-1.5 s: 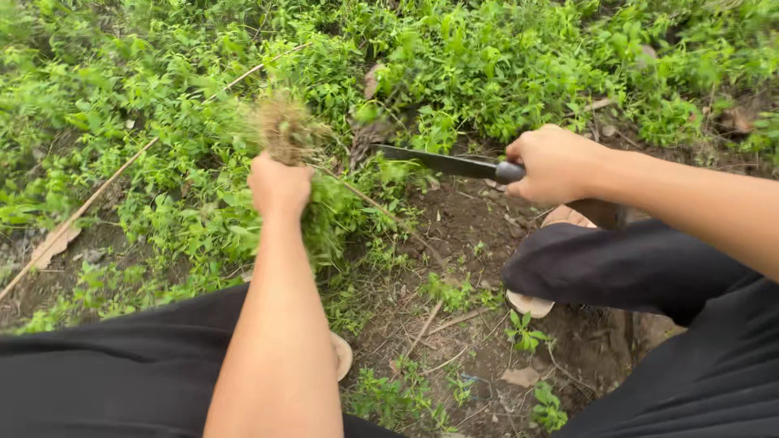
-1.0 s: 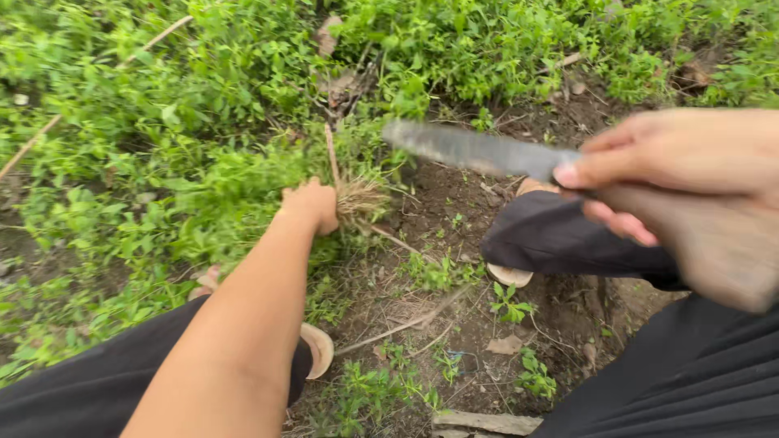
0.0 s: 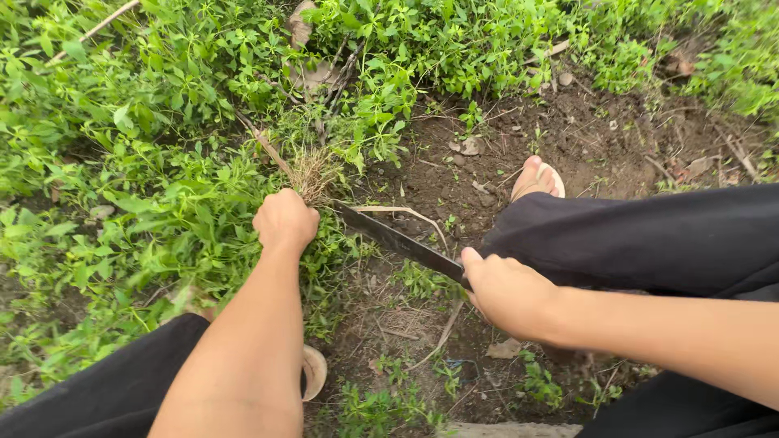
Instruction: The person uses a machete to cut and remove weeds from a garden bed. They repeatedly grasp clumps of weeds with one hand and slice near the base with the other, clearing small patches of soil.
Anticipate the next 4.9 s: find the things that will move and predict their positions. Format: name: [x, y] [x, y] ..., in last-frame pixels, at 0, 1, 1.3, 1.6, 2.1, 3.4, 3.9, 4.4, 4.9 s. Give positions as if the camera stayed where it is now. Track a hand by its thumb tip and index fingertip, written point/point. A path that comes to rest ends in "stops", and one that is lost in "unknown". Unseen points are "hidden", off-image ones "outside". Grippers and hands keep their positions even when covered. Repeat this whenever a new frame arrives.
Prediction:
machete with wooden handle: [453, 270] [441, 257] [457, 252] [545, 267] [529, 272] [481, 289] [516, 274] [577, 251] [664, 276]
large bunch of weeds with tan roots: [304, 204] [284, 216] [304, 223] [263, 219] [306, 228] [310, 265] [271, 242] [221, 155] [415, 187]
left hand: [306, 215]/[297, 215] [301, 225]/[291, 226] [304, 234]/[296, 234] [256, 204]/[241, 209] [318, 224]/[289, 222] [295, 240]/[295, 244] [262, 221]/[257, 226] [206, 111]/[208, 123] [428, 185]/[403, 172]
right hand: [468, 289]/[475, 265] [459, 283]/[475, 258] [458, 278]/[482, 262] [537, 285]/[563, 285] [518, 284]/[535, 291] [485, 310]/[510, 299] [522, 283]/[544, 291] [576, 269]/[605, 272] [673, 289]/[680, 293]

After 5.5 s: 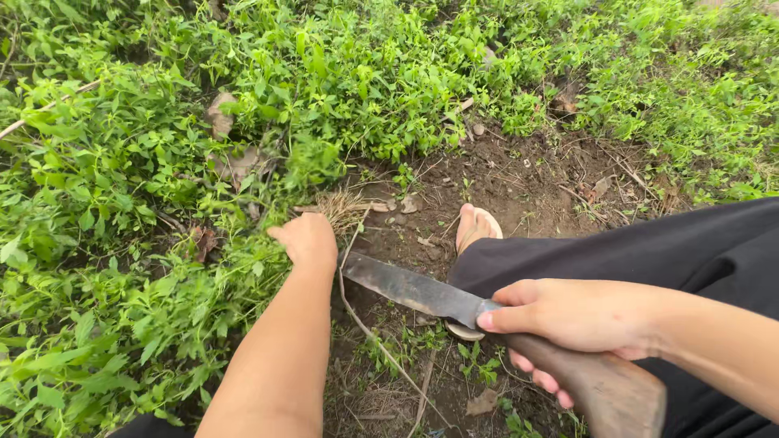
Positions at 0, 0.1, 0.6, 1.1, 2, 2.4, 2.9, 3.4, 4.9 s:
machete with wooden handle: [481, 313] [469, 307] [438, 325] [461, 295] [407, 325] [456, 302] [450, 347] [421, 307] [494, 342]
large bunch of weeds with tan roots: [323, 225] [322, 223] [318, 228] [190, 228] [275, 240] [192, 224] [266, 264] [268, 258] [280, 260]
left hand: [312, 229]/[312, 229] [312, 232]/[312, 233] [315, 243]/[308, 234] [189, 186]/[188, 191] [286, 238]/[274, 230] [188, 188]/[190, 194] [261, 255]/[261, 252] [266, 255]/[260, 245] [281, 260]/[276, 257]
right hand: [476, 318]/[492, 339] [471, 313]/[481, 333] [435, 338]/[462, 348] [469, 314]/[493, 316] [397, 337]/[423, 346] [454, 320]/[484, 325] [444, 347]/[473, 368] [430, 331]/[447, 305] [491, 365]/[520, 364]

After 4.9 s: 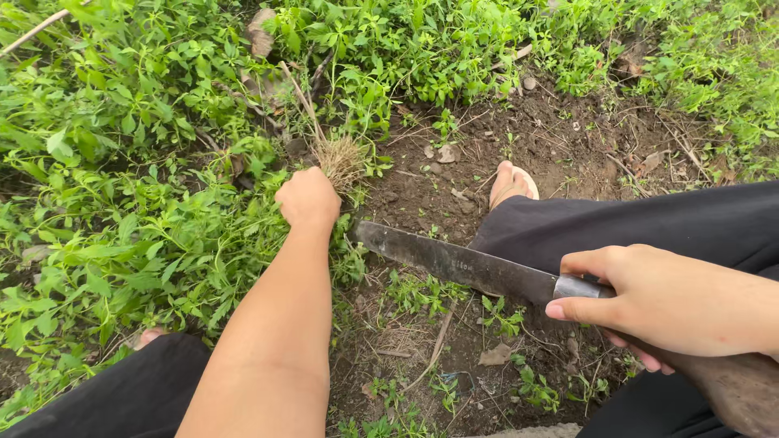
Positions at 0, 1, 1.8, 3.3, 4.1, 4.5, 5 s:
machete with wooden handle: [554, 290] [575, 248] outside [560, 298] [543, 282] [495, 309] [538, 258]
large bunch of weeds with tan roots: [331, 189] [266, 195] [754, 61] [639, 142] stops
small bunch of leafy green weeds: hidden hidden hidden [325, 246] [312, 251] [307, 259] [284, 182]
left hand: [321, 197]/[316, 194] [254, 144]/[263, 151] [656, 44]/[594, 56] [324, 235]/[317, 234] [319, 236]/[316, 235] [313, 239]/[312, 239] [289, 180]/[289, 187]
right hand: [549, 310]/[579, 314] [576, 258]/[604, 268] outside [555, 301]/[582, 311] [535, 289]/[554, 296] [482, 332]/[517, 330] [560, 300]/[557, 284]

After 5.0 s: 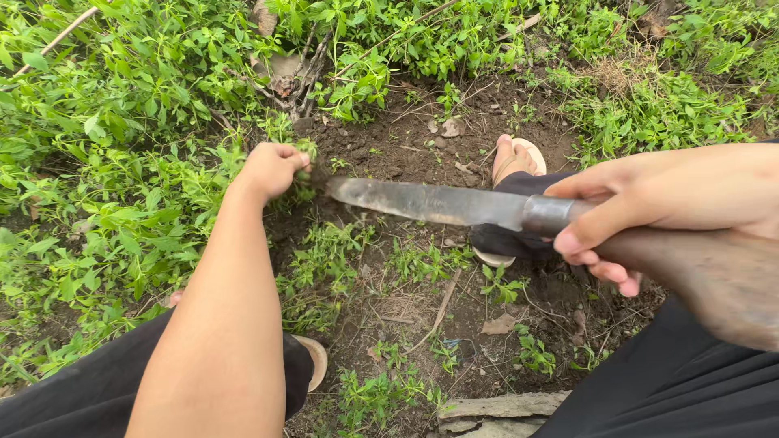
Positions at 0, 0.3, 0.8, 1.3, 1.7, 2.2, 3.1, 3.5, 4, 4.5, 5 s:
machete with wooden handle: [536, 215] [577, 230] [493, 224] [481, 231] [523, 225] [455, 238] [421, 229] [382, 263] [445, 248] [420, 276] [397, 283]
small bunch of leafy green weeds: [301, 161] [317, 139] [307, 176] [302, 160] [306, 176] [273, 181] [296, 185] [298, 194] stops
left hand: [306, 159]/[305, 165] [322, 126]/[324, 135] [329, 165]/[329, 165] [322, 156]/[321, 160] [305, 186]/[292, 174] [287, 204]/[277, 198] [295, 182]/[283, 192] stops
right hand: [555, 252]/[556, 241] [599, 262]/[587, 243] [489, 236]/[493, 255] [480, 260]/[502, 251] [520, 249]/[553, 262] [450, 238]/[483, 261] [423, 249]/[443, 243] [379, 260]/[403, 287] [434, 242]/[461, 275] [417, 277]/[455, 321] [389, 283]/[410, 316]

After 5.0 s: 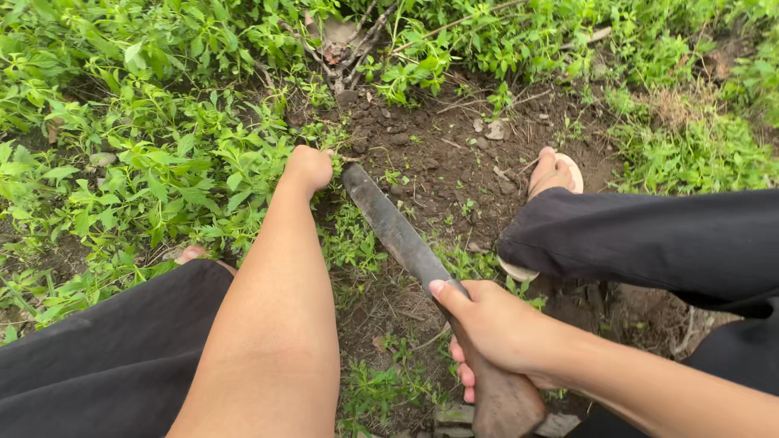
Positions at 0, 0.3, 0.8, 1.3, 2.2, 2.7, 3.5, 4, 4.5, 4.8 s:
machete with wooden handle: [436, 280] [461, 263] [440, 243] [482, 250] [487, 251] [544, 266] [447, 250] [488, 261] [460, 269] [440, 272]
small bunch of leafy green weeds: [332, 168] [330, 170] [333, 169] [329, 185] [269, 183] [235, 159] [265, 216] [266, 222] stops
left hand: [332, 151]/[318, 167] [328, 156]/[315, 166] [331, 153]/[321, 164] [328, 176]/[321, 179] [268, 152]/[263, 170] [281, 171]/[271, 158] [267, 205]/[254, 207] [253, 192]/[253, 195] [250, 195]/[251, 198] [250, 191]/[255, 188]
right hand: [430, 278]/[443, 316] [456, 285]/[479, 271] [432, 247]/[448, 284] [484, 275]/[505, 256] [495, 270]/[520, 267] [534, 281]/[559, 293] [432, 249]/[450, 278] [484, 256]/[550, 306] [453, 278]/[484, 291] [435, 267]/[464, 292]

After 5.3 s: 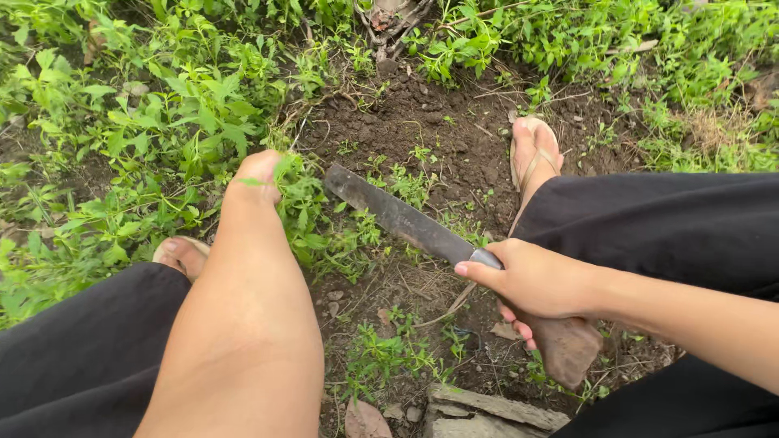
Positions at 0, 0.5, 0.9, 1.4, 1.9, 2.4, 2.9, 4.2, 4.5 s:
machete with wooden handle: [469, 255] [490, 226] [464, 263] [475, 222] [578, 255] [538, 284] [519, 266] [493, 280] [483, 242]
small bunch of leafy green weeds: [298, 195] [290, 203] [299, 207] [299, 200] [340, 227] [337, 233] [316, 170] [350, 232] [336, 218]
left hand: [284, 155]/[283, 156] [273, 169]/[270, 178] [273, 174]/[264, 172] [247, 165]/[240, 171] [330, 202]/[304, 200] [325, 193]/[312, 208] [297, 125]/[283, 135] [334, 199]/[326, 199] [315, 195]/[301, 197]
right hand: [464, 265]/[491, 274] [471, 236]/[510, 258] [465, 299]/[481, 297] [495, 254]/[495, 224] [580, 276]/[612, 284] [529, 295]/[557, 316] [526, 296]/[536, 263] [489, 299]/[516, 289] [479, 264]/[496, 242]

